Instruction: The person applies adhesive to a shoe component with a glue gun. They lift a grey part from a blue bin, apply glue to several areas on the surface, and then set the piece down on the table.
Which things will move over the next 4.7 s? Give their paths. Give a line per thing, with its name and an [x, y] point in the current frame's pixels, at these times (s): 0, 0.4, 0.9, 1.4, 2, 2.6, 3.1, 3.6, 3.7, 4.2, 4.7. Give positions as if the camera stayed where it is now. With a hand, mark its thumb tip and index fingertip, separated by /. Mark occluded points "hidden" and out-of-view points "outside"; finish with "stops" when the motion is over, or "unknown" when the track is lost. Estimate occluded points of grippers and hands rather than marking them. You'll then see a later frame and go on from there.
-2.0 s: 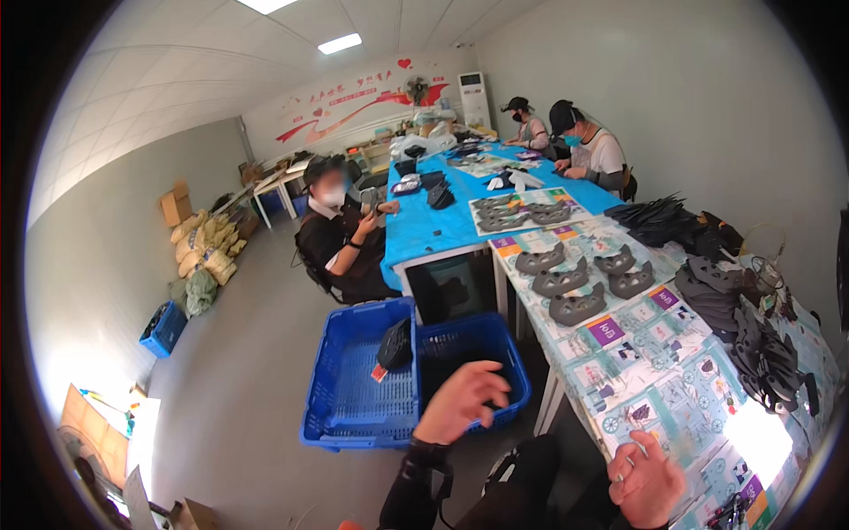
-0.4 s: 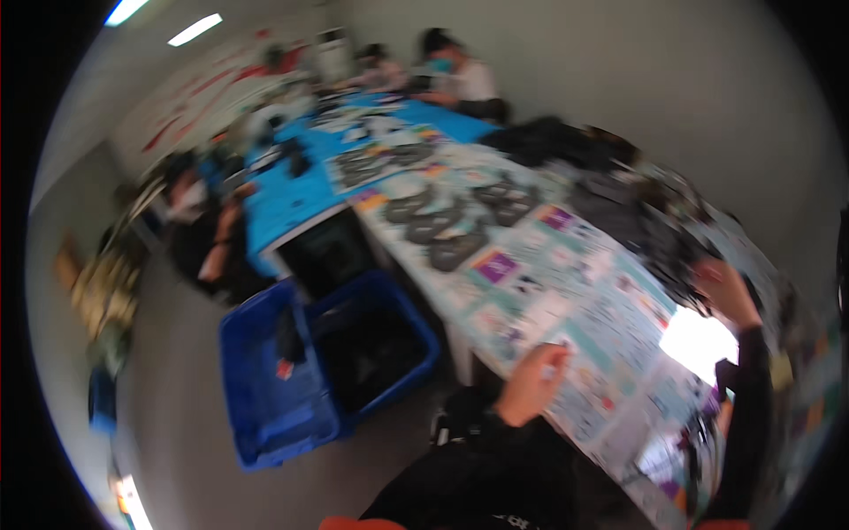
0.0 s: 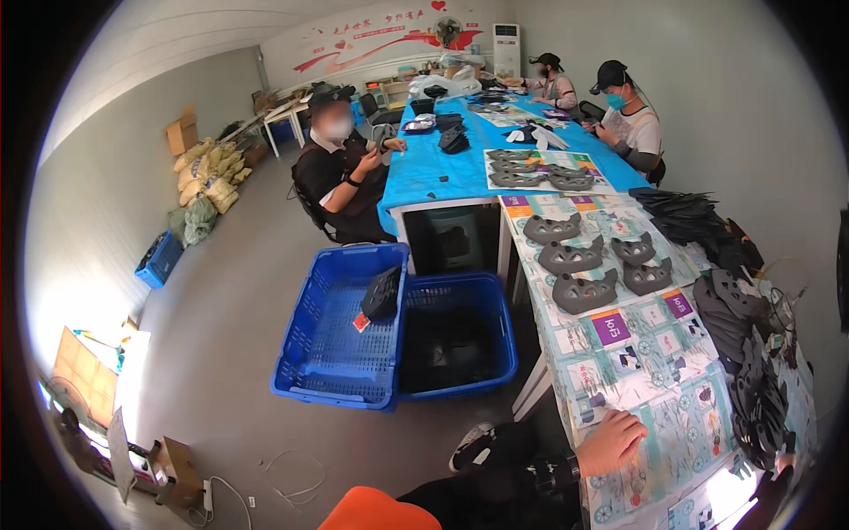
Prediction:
grey shoe component with cutouts: hidden hidden hidden [812, 420] [617, 463] [590, 475] [650, 478] stops
black and red glue spray gun: outside outside outside outside outside outside outside outside outside [665, 514] [656, 516]
left hand: [637, 440]/[642, 435] [636, 440]/[642, 436] [633, 440]/[639, 436] [642, 438]/[647, 433] [615, 457]/[623, 460] [566, 485]/[594, 470] [624, 466]/[630, 459] [638, 462]/[647, 446] [638, 468]/[648, 451] stops

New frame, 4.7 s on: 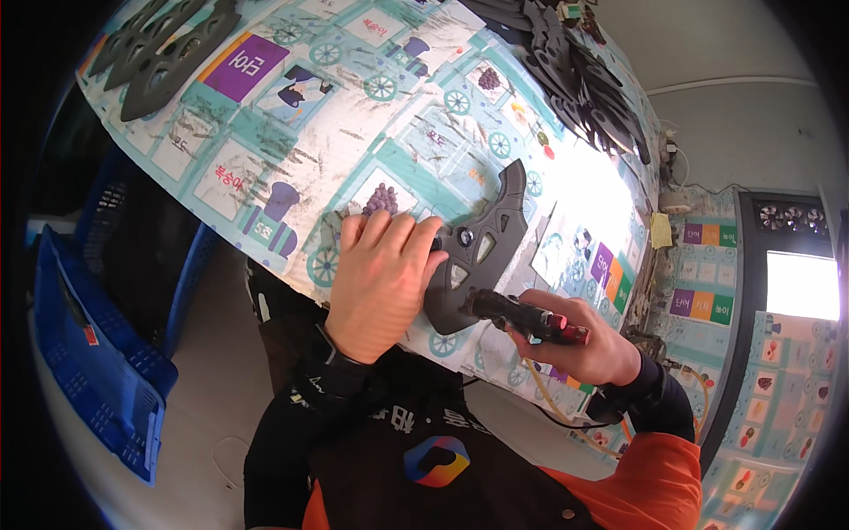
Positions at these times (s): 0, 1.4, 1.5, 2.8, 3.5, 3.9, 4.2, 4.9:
black and red glue spray gun: [529, 318] [545, 304] [546, 303] [575, 266] [580, 250] [573, 249] [570, 262] [559, 265]
right hand: [526, 347]/[516, 321] [533, 345]/[530, 294] [535, 343]/[533, 291] [561, 303]/[554, 266] [563, 284]/[556, 258] [555, 285]/[551, 260] [554, 294]/[552, 275] [546, 301]/[542, 279]

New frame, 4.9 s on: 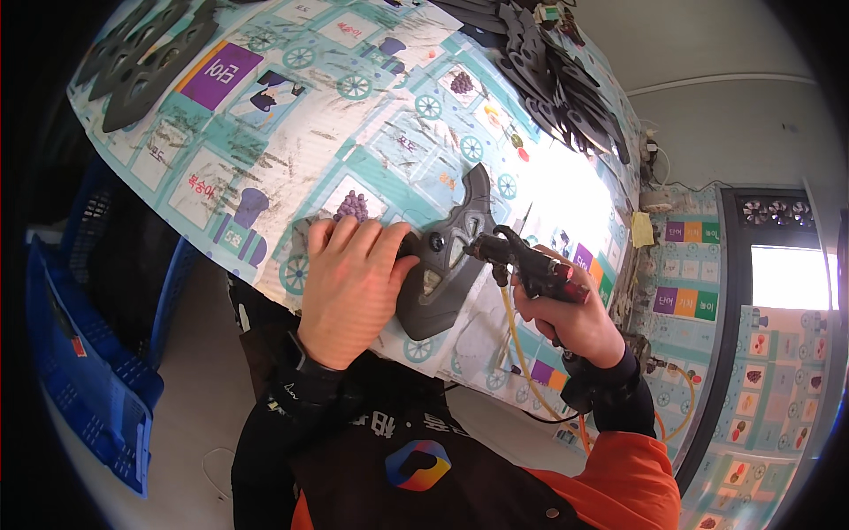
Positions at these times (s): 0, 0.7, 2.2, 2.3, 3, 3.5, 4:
grey shoe component with cutouts: [450, 256] [450, 254] [465, 252] [461, 246] hidden outside outside
black and red glue spray gun: [531, 266] [519, 299] [587, 290] [586, 289] [561, 313] stops
right hand: [520, 303]/[516, 281] [508, 334]/[505, 312] [576, 317]/[589, 281] [577, 317]/[593, 282] [520, 360]/[539, 347] [515, 367]/[525, 357] [512, 377]/[525, 369]

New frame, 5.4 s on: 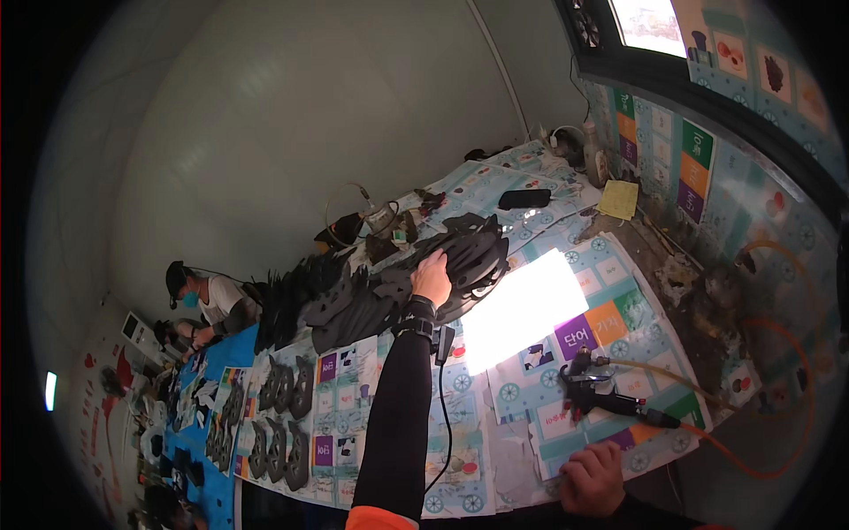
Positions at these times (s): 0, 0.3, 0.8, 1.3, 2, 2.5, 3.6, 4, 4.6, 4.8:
grey shoe component with cutouts: [444, 260] [441, 310] [445, 452] [456, 453] stops
black and red glue spray gun: [593, 392] [593, 392] [591, 383] [602, 352] [475, 450] [480, 445] [485, 455] [486, 459] [506, 458] [510, 451]
left hand: [441, 268]/[444, 255] [422, 357]/[433, 338] [436, 480]/[397, 464] [444, 473]/[430, 460] stops
right hand: [571, 479]/[567, 472] [580, 475]/[576, 467] [604, 412]/[604, 381] [615, 379]/[601, 360] [468, 475]/[471, 469] [476, 470]/[477, 464] [481, 479]/[484, 473] [483, 483]/[485, 477] [502, 485]/[502, 469] [505, 480]/[507, 464]

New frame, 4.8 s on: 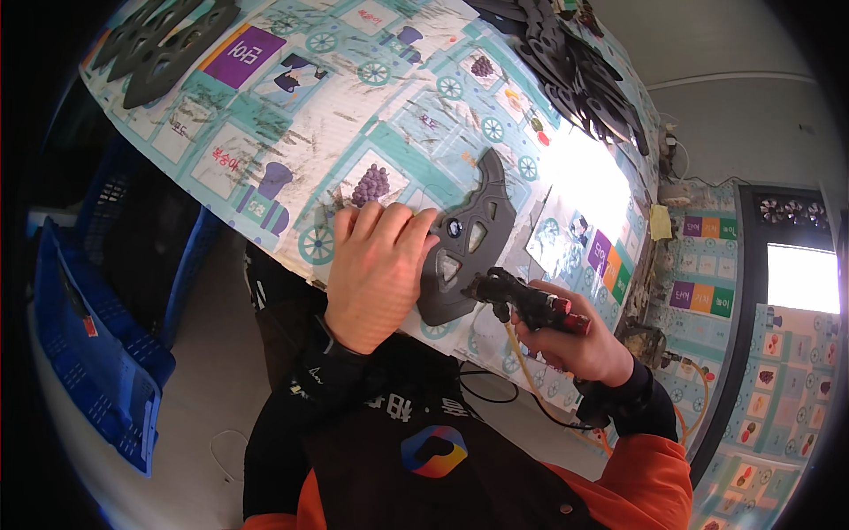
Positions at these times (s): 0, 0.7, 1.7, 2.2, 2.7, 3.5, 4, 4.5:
black and red glue spray gun: [531, 301] [551, 274] [570, 244] [569, 234] [559, 237] [552, 246] [542, 264] [535, 279]
right hand: [524, 339]/[513, 311] [543, 314]/[538, 300] [560, 281]/[551, 270] [557, 273]/[553, 274] [553, 273]/[545, 267] [546, 282]/[535, 267] [531, 301]/[525, 284] [524, 317]/[519, 298]

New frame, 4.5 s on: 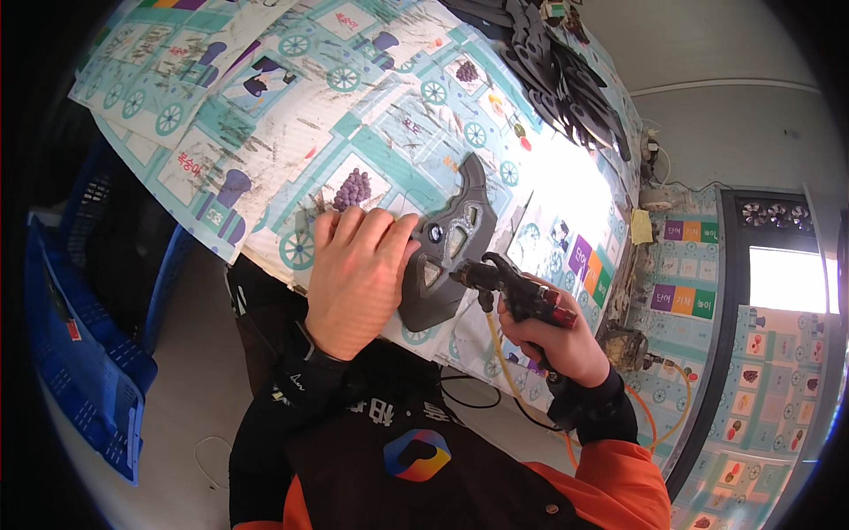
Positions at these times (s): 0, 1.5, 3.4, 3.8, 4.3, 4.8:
grey shoe component with cutouts: hidden hidden hidden [587, 106] [597, 110] [428, 188]
black and red glue spray gun: [519, 290] [565, 268] [569, 282] stops
left hand: [412, 246]/[414, 218] [398, 249]/[399, 215] outside [567, 126]/[574, 121] [584, 121]/[585, 112] [373, 220]/[355, 203]
right hand: [507, 328]/[501, 309] [561, 295]/[583, 269] [508, 360]/[521, 351] [504, 367]/[520, 360] [497, 371]/[513, 363] [509, 366]/[522, 361]

